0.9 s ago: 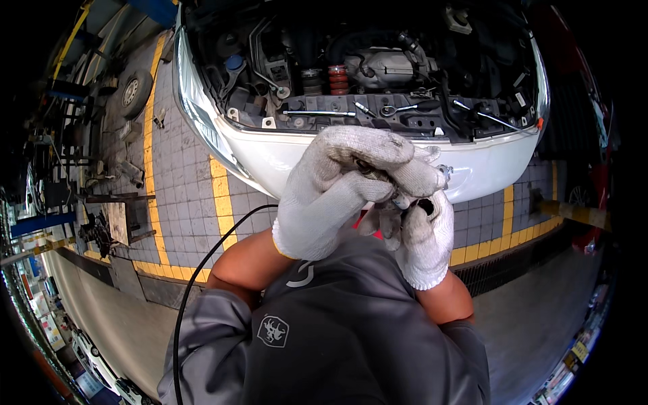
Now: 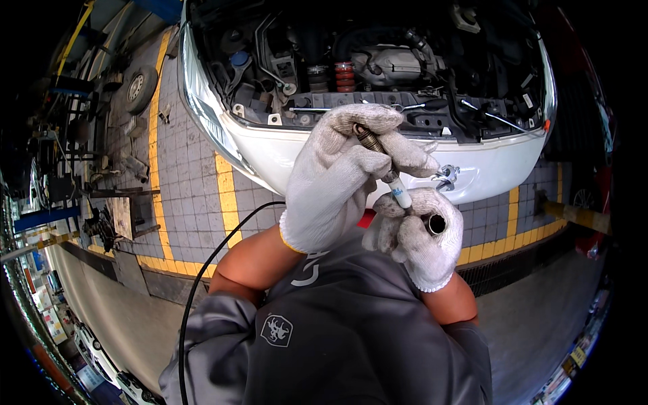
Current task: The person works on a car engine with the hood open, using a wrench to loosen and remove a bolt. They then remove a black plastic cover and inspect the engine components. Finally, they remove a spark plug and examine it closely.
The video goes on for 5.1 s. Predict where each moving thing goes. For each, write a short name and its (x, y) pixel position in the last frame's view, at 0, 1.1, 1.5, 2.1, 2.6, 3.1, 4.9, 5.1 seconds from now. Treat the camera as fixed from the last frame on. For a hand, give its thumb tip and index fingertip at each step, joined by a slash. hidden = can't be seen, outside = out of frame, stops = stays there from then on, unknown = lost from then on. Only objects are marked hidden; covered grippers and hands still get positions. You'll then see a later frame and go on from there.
spark plug with white ceramic insulator: (385, 169) (385, 165) (392, 167) (314, 114) hidden hidden hidden hidden
metal spark plug socket: (435, 224) (431, 209) (430, 179) (416, 168) hidden hidden hidden hidden
left hand: (375, 151)/(387, 111) (395, 167)/(383, 145) (381, 136)/(379, 123) (309, 94)/(315, 84) (342, 106)/(349, 101) (340, 105)/(345, 96) (124, 283)/(125, 279) (120, 219)/(122, 214)
right hand: (388, 224)/(384, 206) (391, 196)/(395, 187) (417, 171)/(390, 183) (412, 169)/(401, 158) (406, 105)/(402, 93) (397, 111)/(393, 98) (163, 203)/(168, 198) (133, 179)/(138, 176)

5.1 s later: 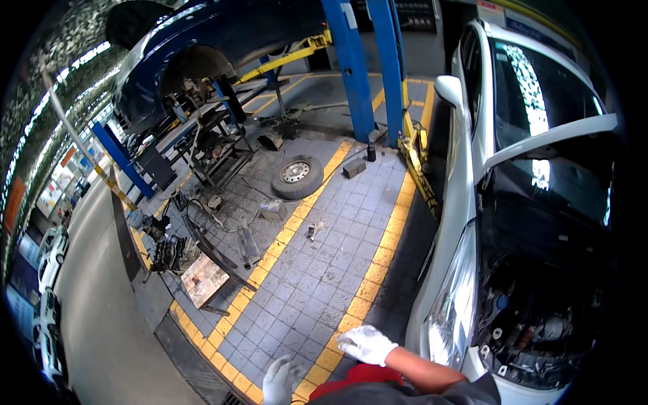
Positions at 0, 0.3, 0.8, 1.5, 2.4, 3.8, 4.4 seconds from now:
left hand: (284, 367)/(283, 359) (290, 311)/(284, 303) (339, 156)/(340, 153) (340, 184)/(342, 187) (406, 96)/(408, 97) (405, 68)/(405, 71) (395, 65)/(396, 67)
right hand: (342, 346)/(340, 340) (337, 259)/(337, 257) (390, 171)/(392, 171) (418, 125)/(419, 128) (436, 101)/(436, 103) (444, 97)/(446, 99) (411, 61)/(412, 63)

